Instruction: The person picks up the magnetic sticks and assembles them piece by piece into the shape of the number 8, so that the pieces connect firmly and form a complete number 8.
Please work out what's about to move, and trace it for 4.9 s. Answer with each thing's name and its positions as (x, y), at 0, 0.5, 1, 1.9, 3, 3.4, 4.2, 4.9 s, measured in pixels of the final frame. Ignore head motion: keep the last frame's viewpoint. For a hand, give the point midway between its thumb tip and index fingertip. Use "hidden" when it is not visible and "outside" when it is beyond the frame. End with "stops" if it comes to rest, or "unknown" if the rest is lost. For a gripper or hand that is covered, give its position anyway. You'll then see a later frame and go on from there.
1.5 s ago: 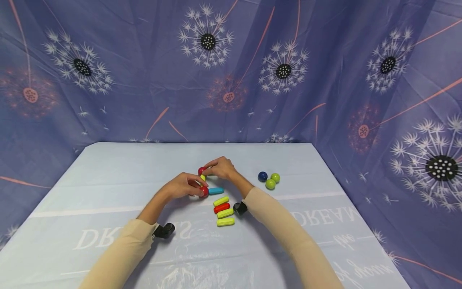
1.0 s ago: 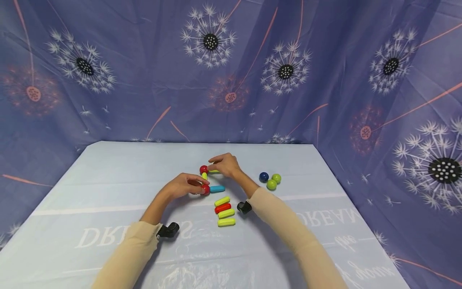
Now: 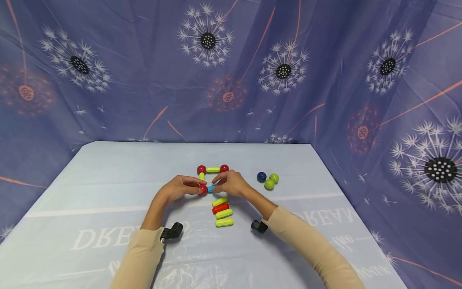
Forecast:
dark blue magnetic ball: (261, 177) (261, 177) (261, 177) (261, 177) (261, 177) (261, 176) (261, 176) (247, 175)
right hand: (212, 189) (213, 191) (213, 191) (214, 189) (257, 173) (260, 174) (260, 176) (245, 176)

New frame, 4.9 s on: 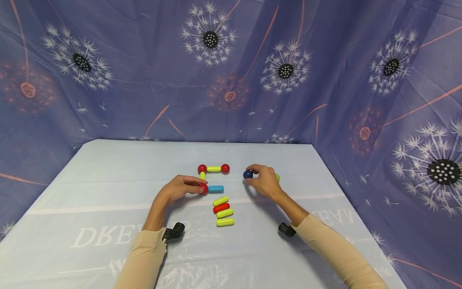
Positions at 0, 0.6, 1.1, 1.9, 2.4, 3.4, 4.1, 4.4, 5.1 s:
dark blue magnetic ball: (248, 175) (235, 185) (231, 189) (229, 188) stops
right hand: (246, 175) (233, 187) (229, 190) (226, 190) (226, 189) (226, 189) (225, 186) (222, 189) (220, 198)

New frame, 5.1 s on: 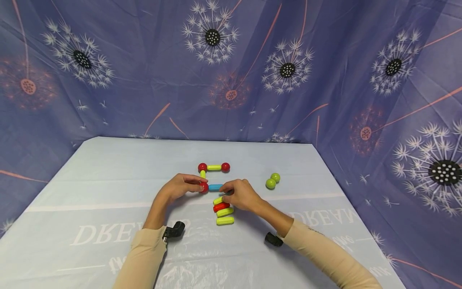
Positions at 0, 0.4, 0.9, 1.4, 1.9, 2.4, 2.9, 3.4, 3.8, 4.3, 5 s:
yellow magnetic stick: (220, 200) (220, 200) (220, 200) (220, 200) (219, 199) (221, 189) (225, 184) (226, 179) (229, 171) stops
right hand: (221, 197) (221, 200) (219, 201) (219, 202) (218, 202) (220, 193) (222, 186) (223, 179) (226, 172) stops

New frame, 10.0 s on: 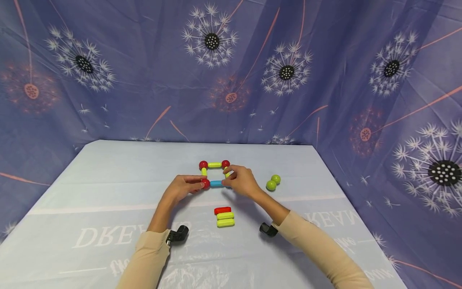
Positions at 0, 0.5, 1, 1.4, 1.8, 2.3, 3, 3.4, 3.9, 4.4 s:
red magnetic stick: (222, 210) (222, 210) (222, 210) (222, 210) (221, 210) (221, 208) (219, 205) (219, 205) (216, 202) (214, 196)
right hand: (222, 179) (217, 198) (218, 205) (219, 209) (219, 211) (219, 209) (218, 208) (216, 209) (213, 205) (210, 198)

